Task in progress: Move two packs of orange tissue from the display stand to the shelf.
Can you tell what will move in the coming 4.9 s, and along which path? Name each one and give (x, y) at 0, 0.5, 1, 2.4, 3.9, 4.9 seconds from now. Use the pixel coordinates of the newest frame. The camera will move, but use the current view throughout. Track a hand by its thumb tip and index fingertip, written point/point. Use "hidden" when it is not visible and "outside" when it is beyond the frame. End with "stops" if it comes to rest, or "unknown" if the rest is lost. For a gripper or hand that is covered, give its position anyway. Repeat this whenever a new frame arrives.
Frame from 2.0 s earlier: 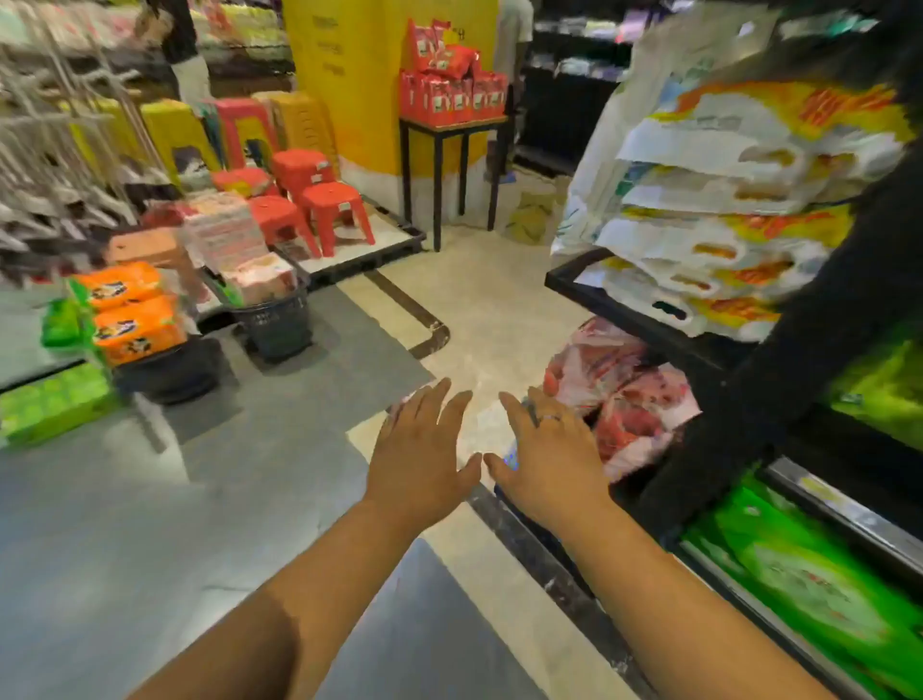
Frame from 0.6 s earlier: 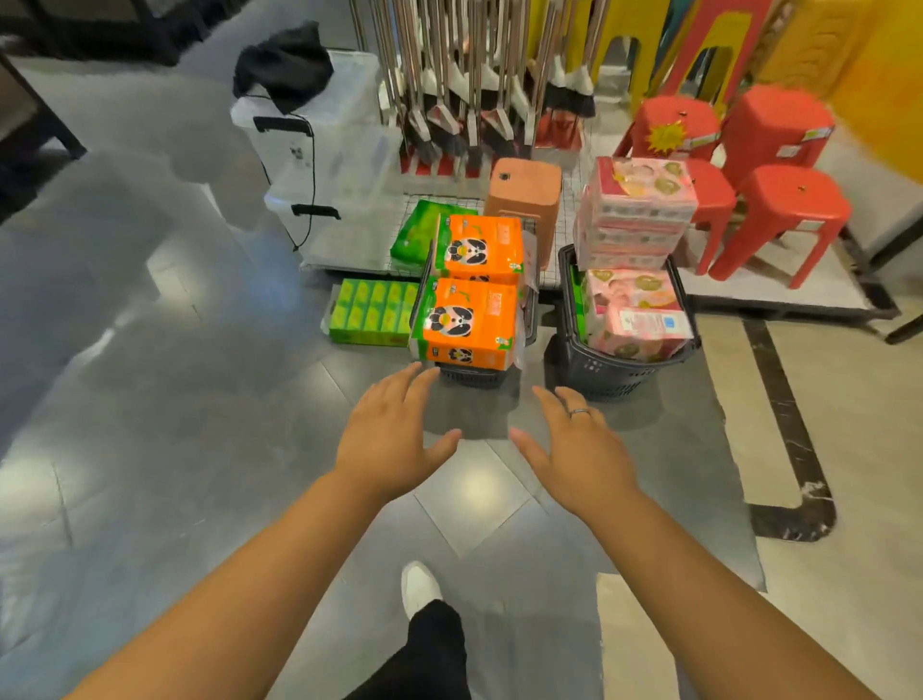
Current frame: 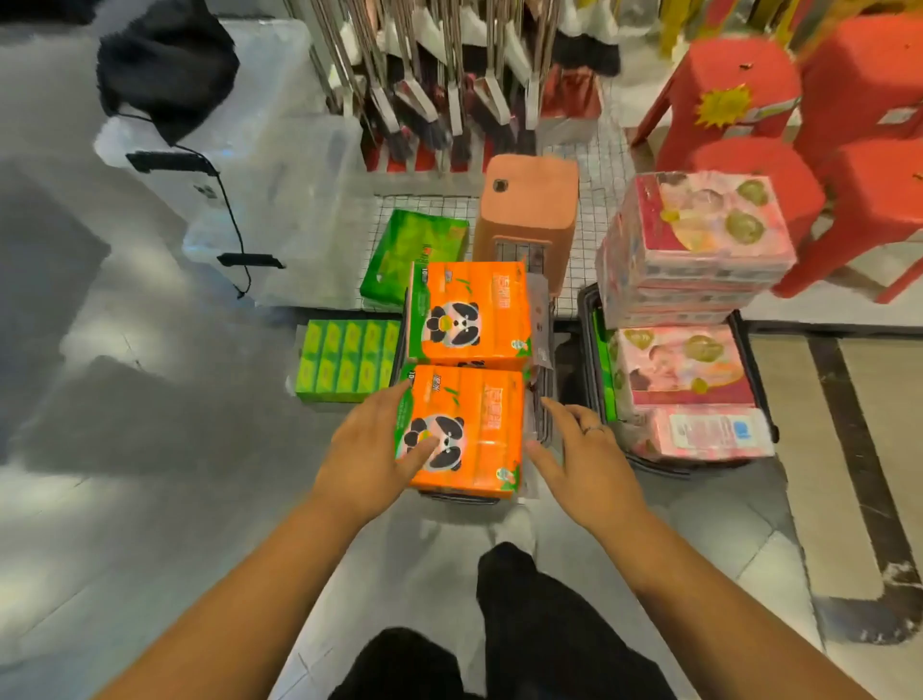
basket of orange panda tissue packs: (466, 384) (466, 384) (469, 387) (463, 390) (468, 375) outside
left hand: (439, 434)/(405, 374) (419, 369)/(402, 351) (421, 372)/(405, 350) (418, 371)/(403, 350) (394, 355)/(389, 330) outside
right hand: (530, 433)/(547, 386) (518, 382)/(536, 362) (515, 384)/(533, 360) (515, 380)/(536, 364) (532, 369)/(565, 352) outside

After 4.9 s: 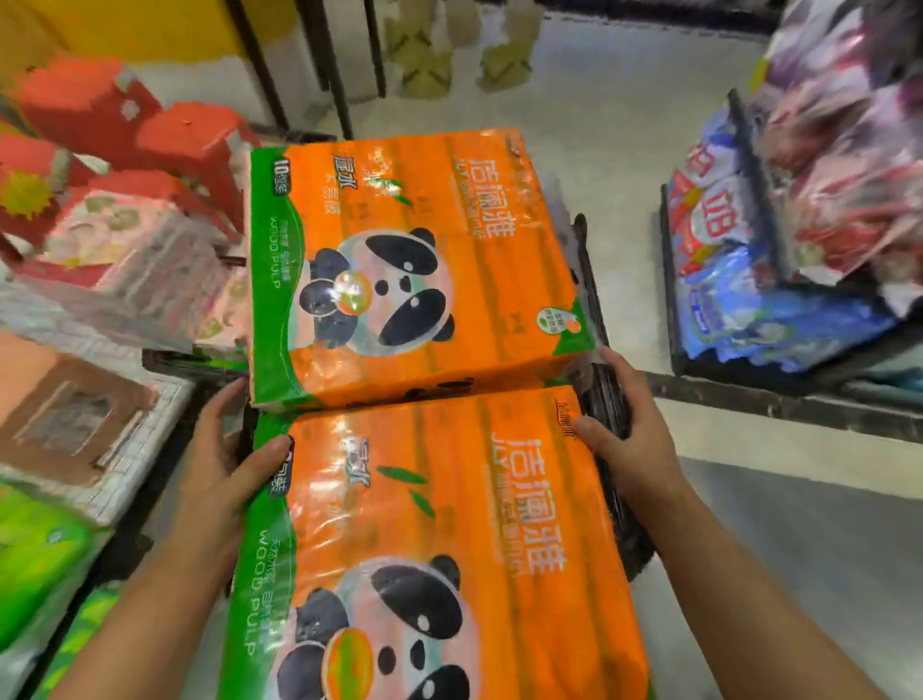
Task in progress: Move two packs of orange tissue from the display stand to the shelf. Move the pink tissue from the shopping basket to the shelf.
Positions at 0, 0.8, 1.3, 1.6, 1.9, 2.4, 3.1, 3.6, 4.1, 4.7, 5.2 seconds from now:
basket of orange panda tissue packs: (425, 419) outside outside outside outside outside outside outside outside outside hidden
left hand: (305, 443)/(279, 386) outside outside outside outside outside outside outside outside outside outside
right hand: (591, 432)/(616, 345) outside outside outside outside outside outside outside outside outside outside

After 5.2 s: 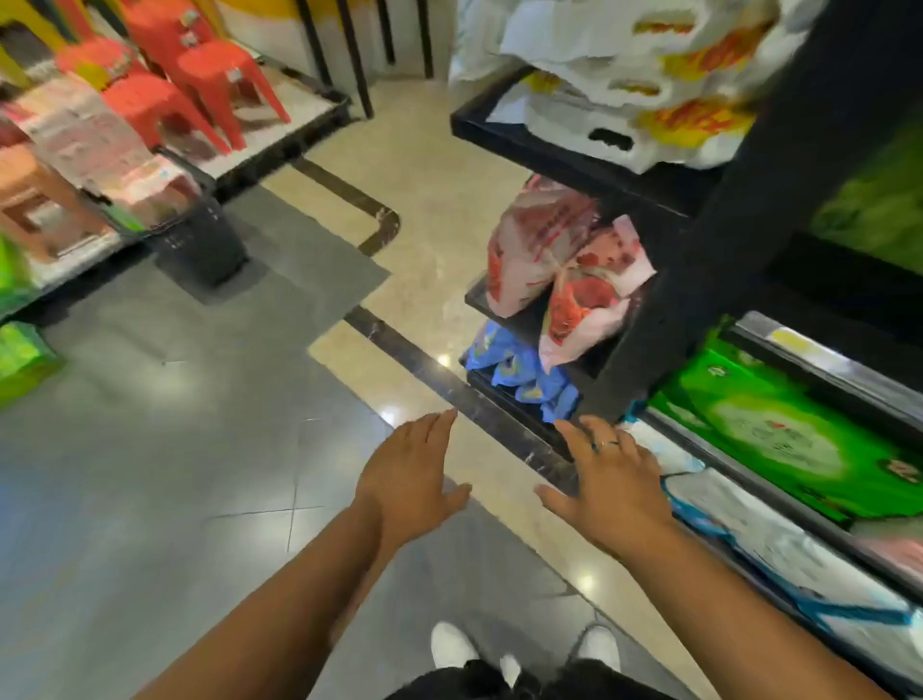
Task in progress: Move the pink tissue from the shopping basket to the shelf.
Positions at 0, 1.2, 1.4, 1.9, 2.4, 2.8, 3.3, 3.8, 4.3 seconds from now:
pink baby-print tissue pack: (55, 108) (55, 108) (55, 108) (55, 108) (55, 108) (55, 108) (55, 108) (68, 137) (65, 131)
left hand: (464, 469)/(440, 392) (46, 160)/(11, 141) (12, 131)/outside (20, 100)/(5, 94) (73, 160)/(59, 163) (97, 191)/(85, 195) (98, 194)/(74, 204) (101, 195)/(69, 207) (94, 190)/(66, 198)
right hand: (519, 473)/(543, 408) (90, 140)/(97, 117) (64, 113)/(72, 93) (65, 90)/(69, 79) (113, 143)/(121, 135) (143, 163)/(153, 156) stops

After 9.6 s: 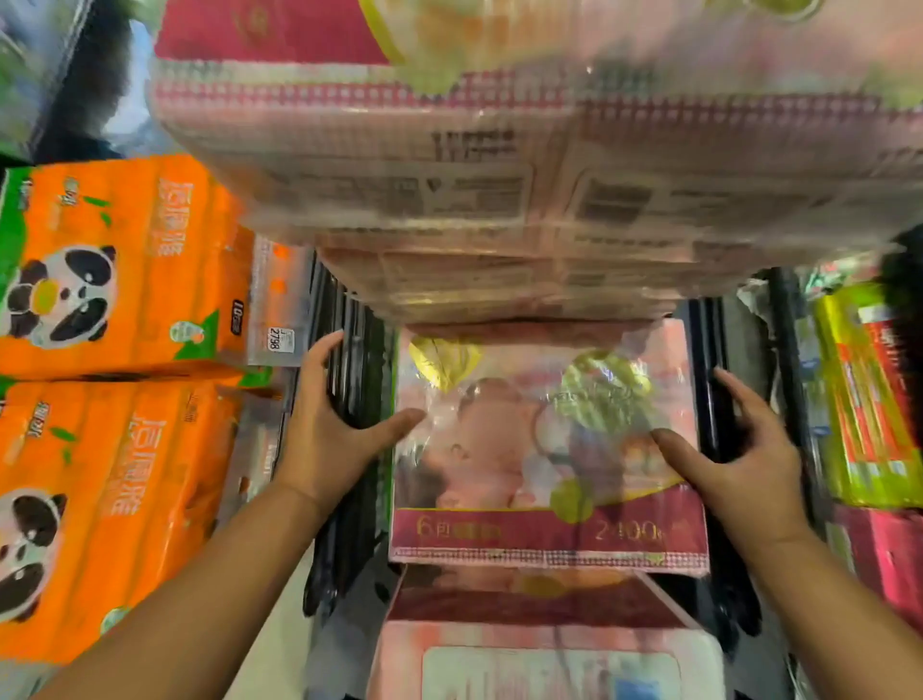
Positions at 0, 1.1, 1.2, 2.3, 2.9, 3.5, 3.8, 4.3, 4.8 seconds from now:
black basket of pink tissue packs: (537, 445) (492, 434) (492, 434) (492, 434) (492, 434) (492, 434) (492, 434) hidden hidden
pink baby-print tissue pack: (555, 72) (493, 111) (493, 111) (506, 135) (254, 182) hidden hidden hidden hidden
left hand: (419, 413)/(349, 331) (393, 430)/(321, 339) (380, 442)/(315, 337) (396, 111)/(330, 91) outside unknown
right hand: (656, 442)/(695, 362) (596, 412)/(664, 361) (596, 428)/(667, 363) (552, 91)/(675, 100) outside unknown

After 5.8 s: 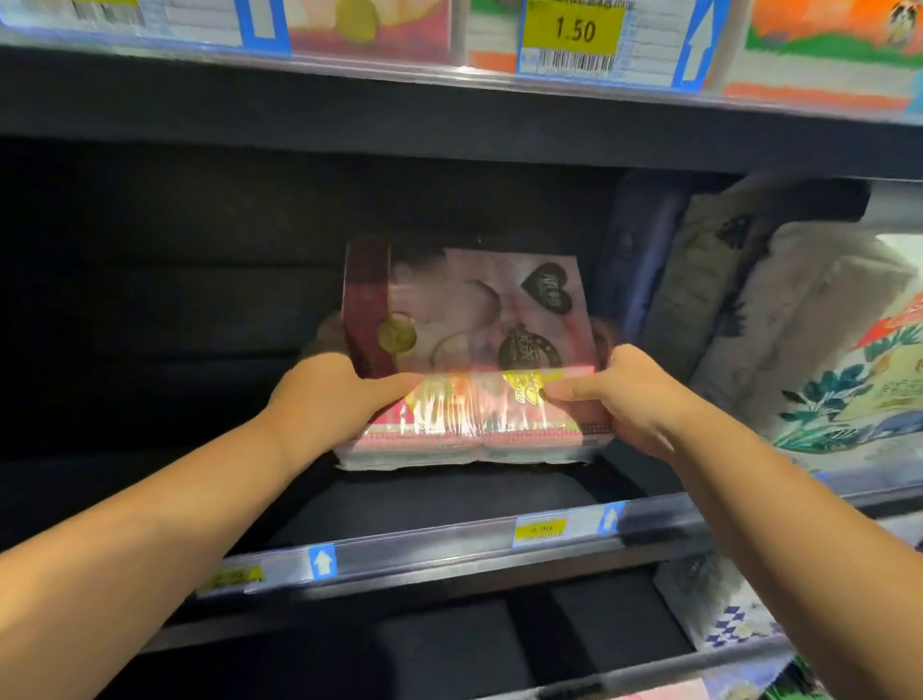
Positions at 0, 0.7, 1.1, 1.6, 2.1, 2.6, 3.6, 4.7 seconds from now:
pink baby-print tissue pack: (469, 354) (496, 314) (495, 308) (506, 300) (519, 291) (534, 290) (519, 305) hidden
left hand: (421, 375)/(372, 369) (437, 394)/(374, 304) (439, 379)/(375, 310) (453, 365)/(401, 301) (465, 351)/(421, 297) (472, 368)/(424, 301) (505, 422)/(478, 358) unknown
right hand: (533, 402)/(553, 386) (553, 391)/(585, 414) (571, 367)/(582, 351) (523, 393)/(539, 337) (528, 390)/(543, 333) (533, 387)/(540, 335) (533, 418)/(579, 354) unknown

